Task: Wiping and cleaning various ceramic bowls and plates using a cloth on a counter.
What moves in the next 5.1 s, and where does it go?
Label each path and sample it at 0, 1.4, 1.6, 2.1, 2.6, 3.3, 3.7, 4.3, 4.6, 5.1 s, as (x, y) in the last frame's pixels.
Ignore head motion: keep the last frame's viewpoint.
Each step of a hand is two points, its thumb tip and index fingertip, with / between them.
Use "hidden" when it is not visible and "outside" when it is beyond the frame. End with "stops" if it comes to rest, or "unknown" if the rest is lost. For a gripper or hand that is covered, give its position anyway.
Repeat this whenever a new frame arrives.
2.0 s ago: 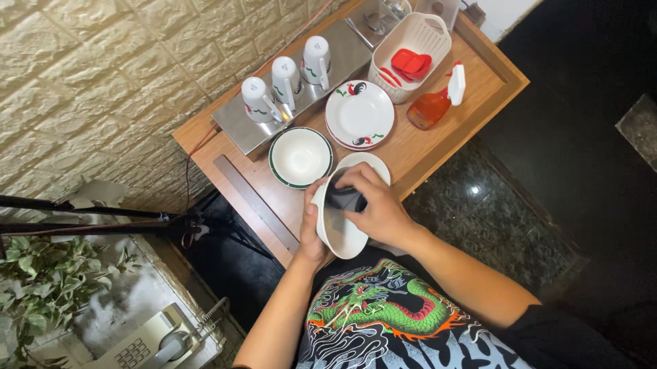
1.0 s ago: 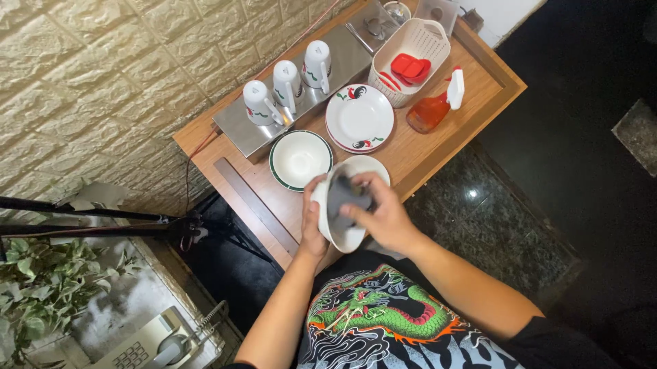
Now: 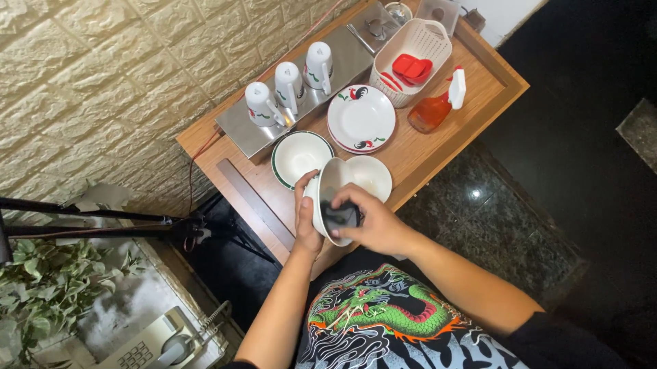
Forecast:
white bowl with rooster pattern: (332, 202) (328, 211) (321, 212) (342, 208) (316, 212) (320, 234) (303, 246) (313, 231) (300, 226) (284, 237)
dark gray cloth: (341, 216) (347, 225) (352, 196) (371, 182) (375, 189) (336, 207) (331, 189) (329, 210) (318, 245) (341, 207)
left hand: (311, 199)/(319, 173) (317, 209)/(317, 184) (285, 211)/(304, 188) (297, 196)/(324, 188) (293, 198)/(305, 194) (319, 201)/(323, 193) (327, 210)/(329, 200) (333, 209)/(326, 193) (324, 214)/(328, 200) (307, 210)/(326, 194)
right hand: (338, 235)/(336, 209) (345, 236)/(339, 213) (348, 212)/(351, 190) (380, 182)/(378, 165) (385, 194)/(392, 166) (336, 225)/(337, 193) (326, 201)/(327, 180) (322, 233)/(317, 200) (329, 252)/(311, 232) (343, 224)/(331, 202)

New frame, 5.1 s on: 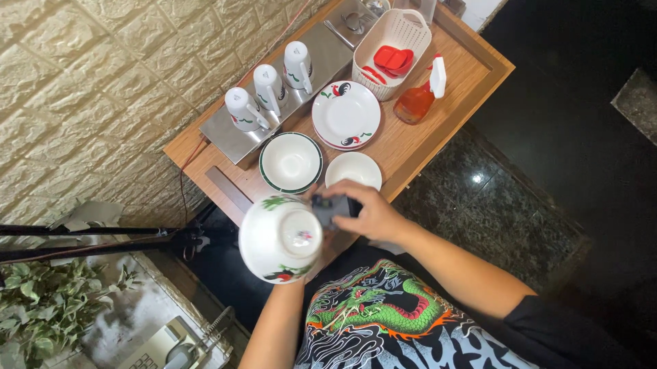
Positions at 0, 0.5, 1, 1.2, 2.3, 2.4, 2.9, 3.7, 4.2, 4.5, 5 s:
white bowl with rooster pattern: (280, 240) (303, 228) (288, 241) (316, 245) (307, 225) (331, 215) (380, 186) (419, 177) (444, 168) (467, 175) (474, 169)
dark gray cloth: (334, 209) (307, 254) (337, 211) (329, 195) (356, 208) (372, 190) (424, 151) (431, 190) (454, 171) (461, 156) (465, 163)
left hand: (302, 212)/(322, 195) (327, 226)/(332, 209) (334, 234)/(328, 212) (336, 234)/(322, 208) (359, 215)/(341, 182) (372, 208)/(359, 176) (362, 168)/(374, 164) (406, 187)/(387, 184) (432, 175)/(401, 161) (447, 178)/(420, 163) (465, 172)/(434, 155)
right hand: (336, 226)/(323, 205) (326, 261)/(301, 250) (338, 229)/(327, 206) (327, 207)/(326, 178) (351, 217)/(351, 194) (365, 200)/(367, 177) (422, 147)/(420, 131) (436, 199)/(420, 177) (464, 192)/(444, 180) (466, 180)/(457, 163) (473, 176)/(462, 156)

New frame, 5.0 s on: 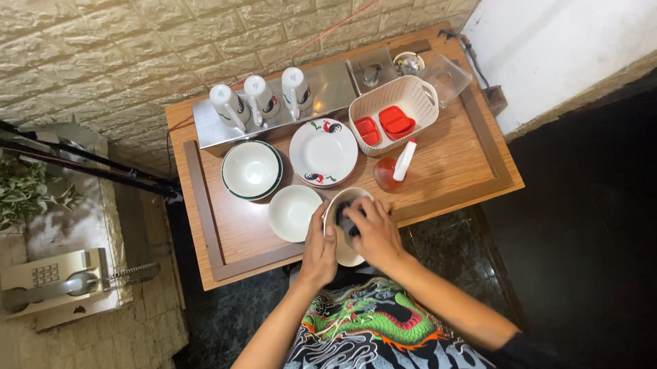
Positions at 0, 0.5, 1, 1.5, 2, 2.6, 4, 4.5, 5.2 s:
white bowl with rooster pattern: (348, 227) (349, 222) (347, 221) (348, 224) (333, 216) (312, 217) (269, 225) (317, 234) (302, 233)
dark gray cloth: (349, 218) (348, 238) (347, 234) (348, 212) (364, 207) (369, 201) (330, 228) (330, 192) (325, 229)
left hand: (329, 224)/(325, 201) (330, 221)/(326, 198) (329, 216)/(323, 194) (331, 220)/(326, 197) (300, 217)/(309, 197) (271, 214)/(288, 202) (335, 212)/(326, 194) (349, 220)/(341, 198) (346, 230)/(339, 215)
right hand: (353, 234)/(347, 211) (354, 247)/(346, 223) (343, 247)/(338, 223) (340, 232)/(340, 212) (354, 221)/(358, 200) (364, 200)/(368, 186) (325, 232)/(328, 208) (320, 208)/(325, 179) (329, 235)/(322, 206)

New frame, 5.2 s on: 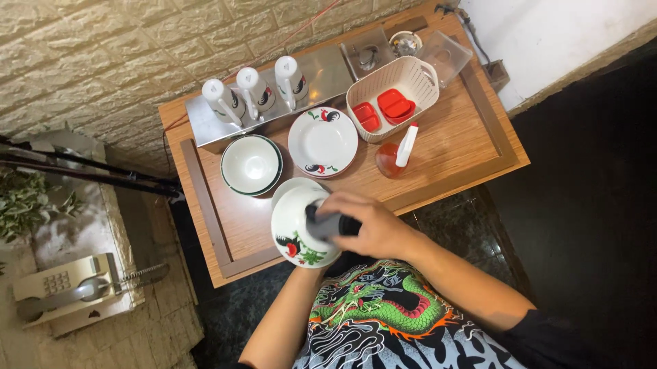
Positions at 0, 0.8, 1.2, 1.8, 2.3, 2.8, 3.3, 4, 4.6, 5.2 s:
white bowl with rooster pattern: (307, 227) (307, 226) (305, 229) (245, 217) (168, 208) (206, 233) (199, 225) (221, 243) (197, 209) (222, 224)
dark gray cloth: (331, 222) (340, 224) (339, 223) (231, 253) (240, 197) (147, 216) (215, 209) (166, 212) (218, 195) (250, 210)
left hand: (351, 220)/(342, 206) (344, 222)/(340, 212) (344, 227)/(336, 209) (267, 208)/(275, 202) (222, 210)/(220, 186) (235, 222)/(248, 209) (228, 206)/(243, 195) (247, 221)/(251, 203) (241, 218)/(245, 204) (230, 207)/(231, 216)
right hand: (335, 228)/(326, 199) (344, 239)/(335, 214) (341, 239)/(337, 213) (256, 263)/(219, 255) (229, 202)/(239, 183) (147, 230)/(138, 203) (204, 212)/(217, 195) (170, 227)/(157, 201) (208, 206)/(215, 184) (238, 219)/(250, 199)

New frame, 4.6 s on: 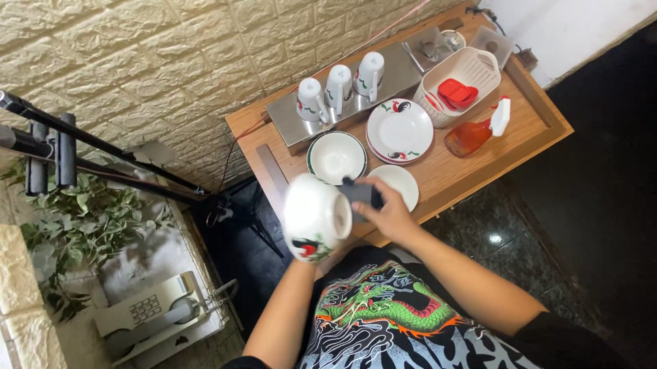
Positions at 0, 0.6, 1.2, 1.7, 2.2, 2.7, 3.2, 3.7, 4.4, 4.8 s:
white bowl with rooster pattern: (316, 217) (359, 230) (386, 196) (378, 193) (387, 193) stops
dark gray cloth: (359, 198) (383, 210) (399, 178) (390, 181) (370, 154) (352, 147) (366, 150) (367, 164) (381, 203) (430, 178)
white ceramic bowl: (337, 158) (337, 158) (337, 158) (337, 158) (337, 158) (331, 160) (345, 174) (352, 201) (374, 188) (418, 192)
left hand: (351, 223)/(349, 208) (336, 213)/(332, 222) (364, 196)/(362, 204) (354, 193)/(348, 205) (330, 181)/(322, 186) (312, 173)/(306, 173) (321, 189)/(317, 185) (303, 193)/(341, 180) (342, 192)/(356, 167) (380, 191)/(392, 167)
right hand: (351, 210)/(353, 187) (373, 220)/(379, 200) (394, 183)/(399, 169) (388, 187)/(385, 171) (367, 151)/(366, 148) (349, 140)/(351, 138) (364, 144)/(367, 137) (368, 162)/(369, 149) (385, 206)/(378, 184) (428, 185)/(432, 162)

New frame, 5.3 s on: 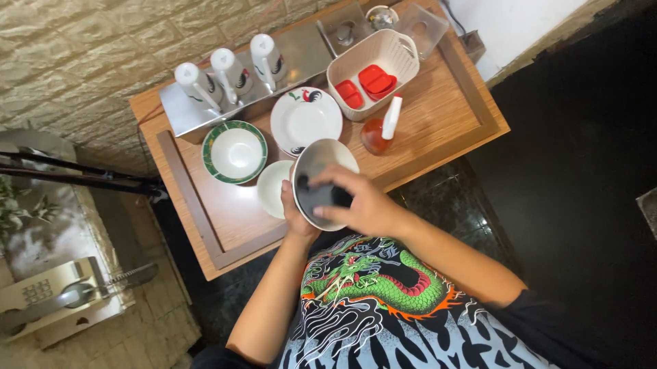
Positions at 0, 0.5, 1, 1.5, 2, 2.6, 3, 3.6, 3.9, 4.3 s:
dark gray cloth: (324, 195) (356, 188) (303, 201) (232, 200) (212, 195) (192, 207) (232, 154) (229, 154) (186, 203) (181, 185)
white ceramic bowl: (325, 184) (357, 203) (288, 200) (217, 179) (224, 192) (206, 190) (190, 186) (189, 184) (194, 189) (199, 197)
left hand: (287, 184)/(306, 154) (311, 199)/(328, 170) (259, 202)/(278, 167) (184, 184)/(215, 158) (191, 184)/(226, 169) (176, 185)/(217, 168) (166, 183)/(199, 160) (167, 179)/(195, 161) (167, 182)/(201, 164) (173, 186)/(208, 165)
right hand: (322, 217)/(316, 189) (351, 215)/(346, 187) (312, 215)/(295, 192) (231, 220)/(218, 197) (222, 208)/(199, 183) (192, 225)/(178, 201) (223, 182)/(220, 157) (223, 162)/(232, 140) (187, 221)/(179, 198) (178, 211)/(172, 186)

